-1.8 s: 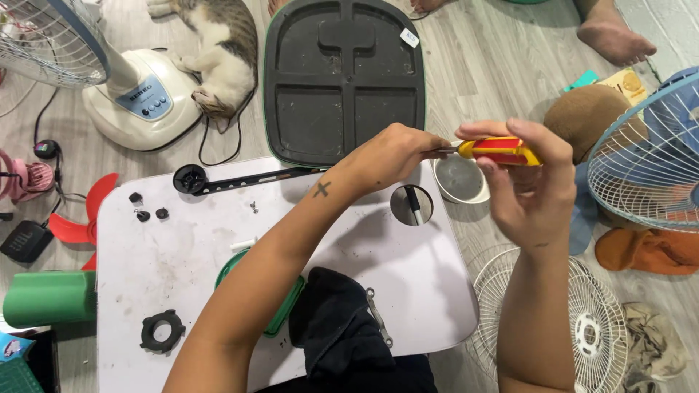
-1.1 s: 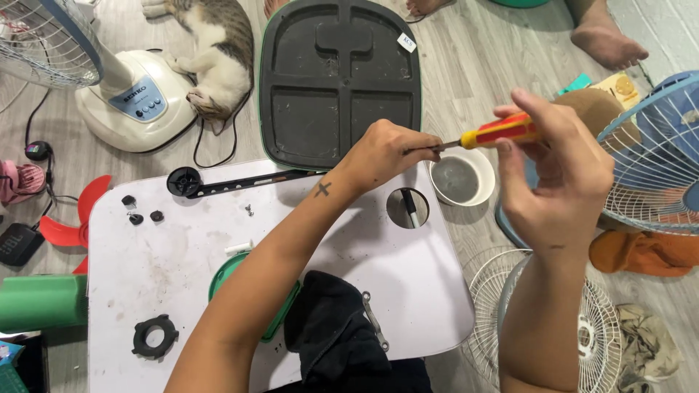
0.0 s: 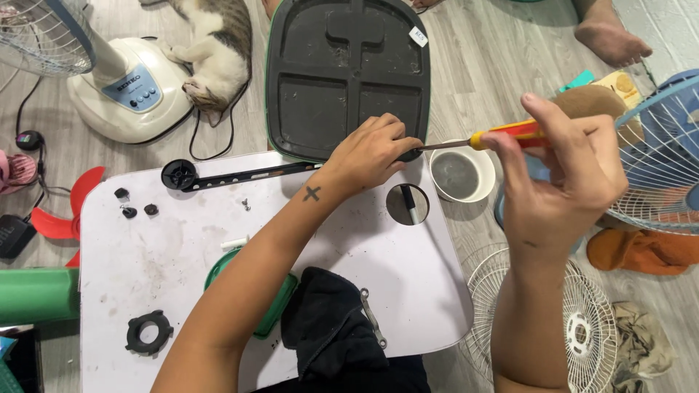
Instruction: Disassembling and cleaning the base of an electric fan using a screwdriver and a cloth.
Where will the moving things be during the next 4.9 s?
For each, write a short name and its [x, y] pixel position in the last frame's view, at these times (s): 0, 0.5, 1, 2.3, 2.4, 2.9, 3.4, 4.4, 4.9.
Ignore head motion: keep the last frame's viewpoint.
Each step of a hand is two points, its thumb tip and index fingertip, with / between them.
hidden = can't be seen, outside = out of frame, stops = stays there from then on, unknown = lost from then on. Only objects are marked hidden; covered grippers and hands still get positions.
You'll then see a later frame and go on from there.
red and yellow screwdriver: [483, 140] [482, 144] [505, 136] [517, 130] [520, 129] [503, 86] [504, 92] [502, 126] [474, 127]
black fan base bottom cover: [352, 79] [346, 82] [348, 80] [341, 80] [343, 80] [344, 80] [344, 80] [336, 77] [336, 73]
green fan base: [268, 87] [263, 90] [263, 91] [258, 92] [259, 90] [260, 91] [259, 89] [249, 83] [250, 80]
left hand: [403, 165]/[416, 144] [397, 166]/[422, 137] [434, 155]/[447, 151] [509, 154]/[572, 126] [513, 150]/[573, 109] [506, 113]/[546, 82] [505, 122]/[552, 75] [489, 146]/[558, 109] [489, 141]/[529, 121]
right hand: [480, 132]/[529, 95] [502, 157]/[531, 113] [471, 148]/[588, 111] [425, 156]/[418, 139] [425, 158]/[419, 139] [428, 178]/[424, 162] [437, 190]/[433, 173] [442, 199]/[440, 179] [444, 201]/[442, 179]

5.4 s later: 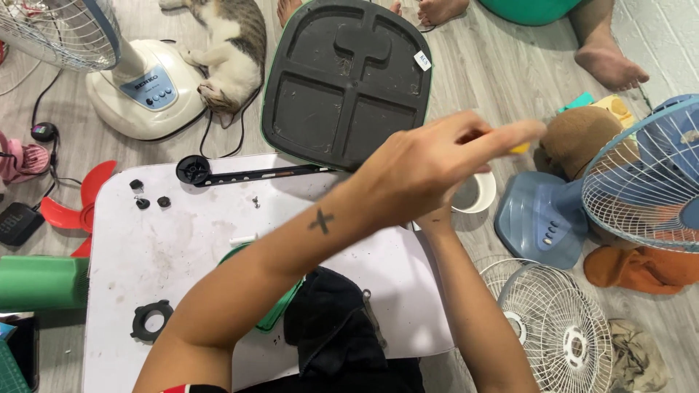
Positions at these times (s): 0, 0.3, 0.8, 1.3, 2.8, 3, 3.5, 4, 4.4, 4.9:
red and yellow screwdriver: [511, 148] [472, 133] [505, 150] [494, 131] [455, 123] [482, 178] [469, 191] [470, 189] [455, 205] [454, 187]
black fan base bottom cover: [349, 86] [348, 87] [351, 86] [356, 94] [360, 99] [361, 100] [361, 99] [363, 99] [363, 101] [360, 105]
left hand: [485, 168]/[539, 136] [484, 150]/[527, 130] [478, 170]/[528, 134] [472, 158]/[512, 108] [451, 164]/[482, 124] [460, 190]/[512, 167] [456, 228]/[512, 161] [448, 197]/[466, 166] [430, 219]/[468, 204] [448, 204]/[470, 158]
right hand: [445, 215]/[445, 192] [445, 214]/[445, 190] [445, 214]/[445, 189] [446, 214]/[447, 187] [443, 204]/[432, 202] [427, 196]/[436, 186] [424, 196]/[431, 208] [435, 192]/[430, 194] [423, 193]/[424, 197] [407, 192]/[401, 198]

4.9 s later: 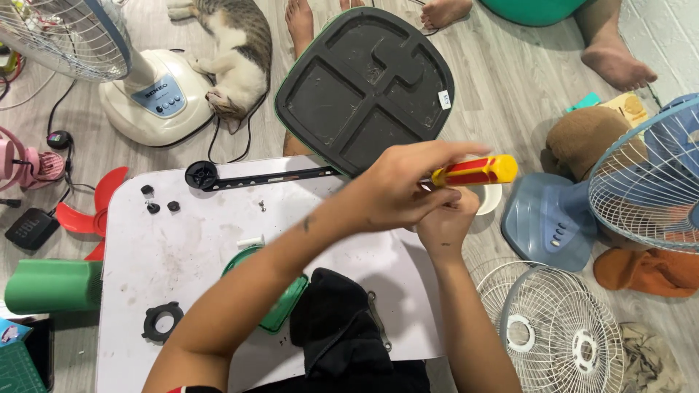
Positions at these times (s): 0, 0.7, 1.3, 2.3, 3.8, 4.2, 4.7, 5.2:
red and yellow screwdriver: [461, 174] [452, 175] [435, 187] [453, 180] [461, 191] [441, 188] [450, 189] [456, 189]
black fan base bottom cover: [367, 95] [366, 91] [368, 93] [353, 87] [365, 96] stops
left hand: [455, 190]/[477, 144] [445, 193]/[459, 178] [433, 206]/[492, 161] [431, 199]/[447, 169] [402, 199]/[413, 181] [384, 187]/[391, 174] [390, 189]/[396, 177] [396, 191]/[394, 181]
right hand: [414, 181]/[408, 188] [420, 184]/[408, 194] [405, 188]/[405, 192] [430, 174]/[471, 146] [470, 195]/[480, 194] [477, 207]/[467, 183] [475, 212]/[492, 205] [461, 199]/[484, 192]

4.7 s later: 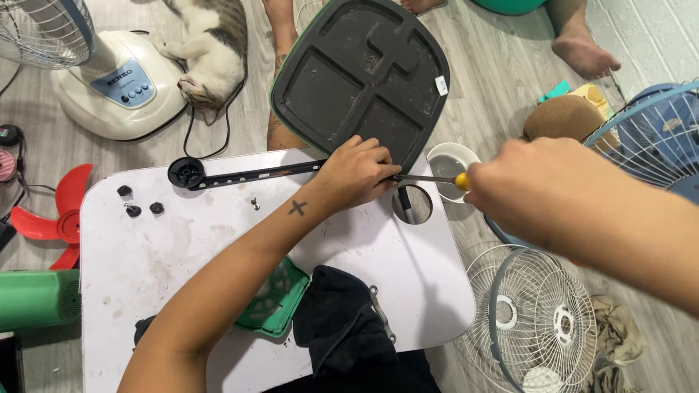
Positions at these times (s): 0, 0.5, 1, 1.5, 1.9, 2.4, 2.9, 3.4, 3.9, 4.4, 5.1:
red and yellow screwdriver: [461, 181] [468, 181] [470, 181] [465, 178] [448, 177] [451, 171] [450, 174] [460, 170] [462, 187] [474, 193] [475, 198]
left hand: [392, 181]/[398, 168] [398, 183]/[396, 173] [396, 181]/[397, 172] [397, 180]/[398, 170] [395, 181]/[402, 166] [398, 176]/[419, 168] [412, 184]/[421, 172] [411, 180]/[433, 170] [416, 187]/[428, 180] [416, 189]/[438, 183] [418, 193]/[438, 187]
right hand: [489, 203]/[503, 196] [475, 190]/[495, 183] [476, 191]/[505, 190] [469, 189]/[515, 192] [485, 193]/[458, 160] [452, 158]/[491, 139] [468, 189]/[476, 139] [472, 167]/[501, 137] [450, 196]/[492, 177] [491, 207]/[515, 190] [493, 221]/[515, 193]

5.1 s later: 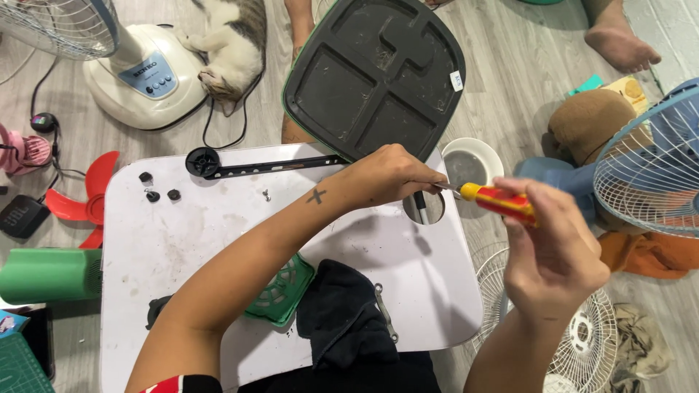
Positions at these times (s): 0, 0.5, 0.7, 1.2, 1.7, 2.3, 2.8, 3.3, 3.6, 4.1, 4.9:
red and yellow screwdriver: [481, 194] [478, 187] [475, 192] [480, 187] [491, 184] [472, 179] [485, 168] [482, 157] [502, 158] [521, 149] [374, 254]
green fan base: [287, 83] [287, 83] [287, 83] [287, 83] [287, 83] [287, 83] [287, 83] [287, 83] [286, 84] [275, 96] [275, 96]
small black foot with screw: hidden hidden hidden hidden hidden hidden hidden hidden [412, 172] [394, 178] [86, 205]
left hand: [426, 190]/[447, 183] [431, 187]/[447, 186] [428, 188]/[450, 185] [440, 181]/[451, 175] [434, 185]/[456, 179] [432, 181]/[444, 169] [430, 175]/[454, 169] [451, 173]/[429, 159] [413, 194]/[422, 162] [392, 182]/[396, 176] [104, 190]/[109, 180]
right hand: [500, 219]/[521, 190] [509, 203]/[540, 171] [505, 221]/[538, 170] [497, 207]/[514, 176] [514, 188]/[550, 171] [491, 188]/[527, 152] [518, 174]/[549, 135] [434, 164]/[451, 154] [447, 165]/[452, 158] [498, 188]/[497, 164] [392, 280]/[391, 265]

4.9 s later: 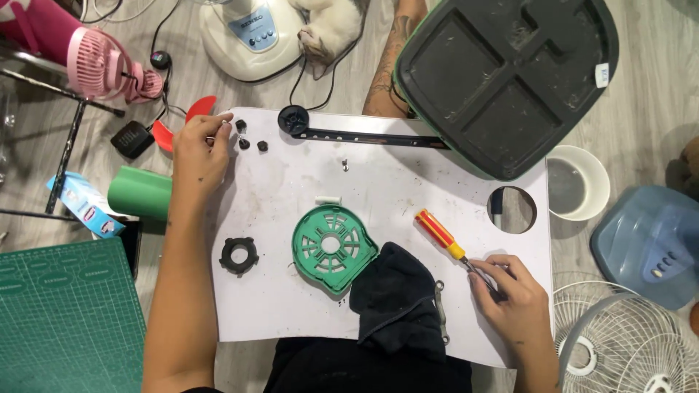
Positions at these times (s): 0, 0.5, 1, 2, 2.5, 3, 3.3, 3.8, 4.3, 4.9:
red and yellow screwdriver: [453, 249] [457, 245] [457, 245] [457, 245] [477, 211] [504, 256] [570, 250] [489, 242] [491, 256] [490, 257]
black fan base bottom cover: [507, 68] [507, 68] [517, 58] [514, 57] [522, 65] [492, 54] [495, 54] [528, 42] [533, 43] outside
green fan base: [398, 72] [398, 72] [425, 20] [428, 16] [414, 46] [396, 44] [399, 46] [413, 49] stops
small black foot with screw: [211, 141] [212, 143] [241, 138] stops
left hand: [226, 130]/[231, 122] [232, 136]/[231, 123] [435, 63]/[423, 18] [412, 57]/[415, 24] [444, 125]/[445, 104] [449, 150]/[443, 132] [453, 147]/[447, 136] [492, 147]/[479, 130] [488, 119]/[472, 100] outside
right hand: [472, 280]/[473, 264] [493, 264]/[489, 250] [540, 132]/[575, 116] [551, 136]/[594, 102] [462, 228]/[456, 206] [520, 256]/[508, 241] [571, 263]/[574, 241] [498, 269]/[500, 232] [498, 269]/[495, 243] [507, 255]/[508, 239]

